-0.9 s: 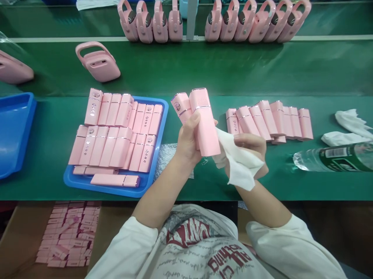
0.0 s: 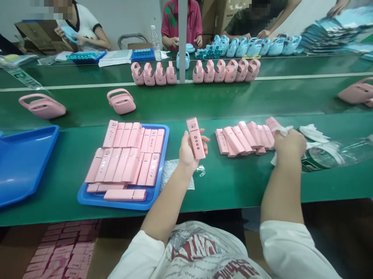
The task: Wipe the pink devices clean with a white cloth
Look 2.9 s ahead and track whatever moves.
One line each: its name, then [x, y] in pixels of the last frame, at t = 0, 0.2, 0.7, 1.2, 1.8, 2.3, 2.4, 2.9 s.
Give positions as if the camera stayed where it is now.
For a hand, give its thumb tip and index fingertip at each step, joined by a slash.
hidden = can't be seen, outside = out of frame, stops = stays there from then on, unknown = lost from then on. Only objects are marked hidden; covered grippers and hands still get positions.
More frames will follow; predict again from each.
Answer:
white cloth: [282, 133] [276, 139] [199, 142] [194, 143] [221, 141] [222, 141] [221, 142] [218, 144]
pink rectangular device: [273, 127] [268, 133] stops
pink rectangular device: [196, 138] [199, 139] [198, 127] [199, 127] [193, 135] [193, 139] [192, 140] [198, 143]
left hand: [187, 128]/[203, 131] [192, 131]/[206, 130] [196, 131]/[205, 132] [173, 131]/[204, 134] [183, 127]/[201, 126] [182, 128]/[201, 129] [182, 127]/[204, 129] [189, 128]/[205, 137]
right hand: [272, 126]/[284, 137] [268, 128]/[280, 140] [196, 162]/[200, 139] [203, 157]/[192, 147] [234, 129]/[221, 127] [235, 132]/[226, 133] [234, 133]/[224, 135] [229, 132]/[219, 133]

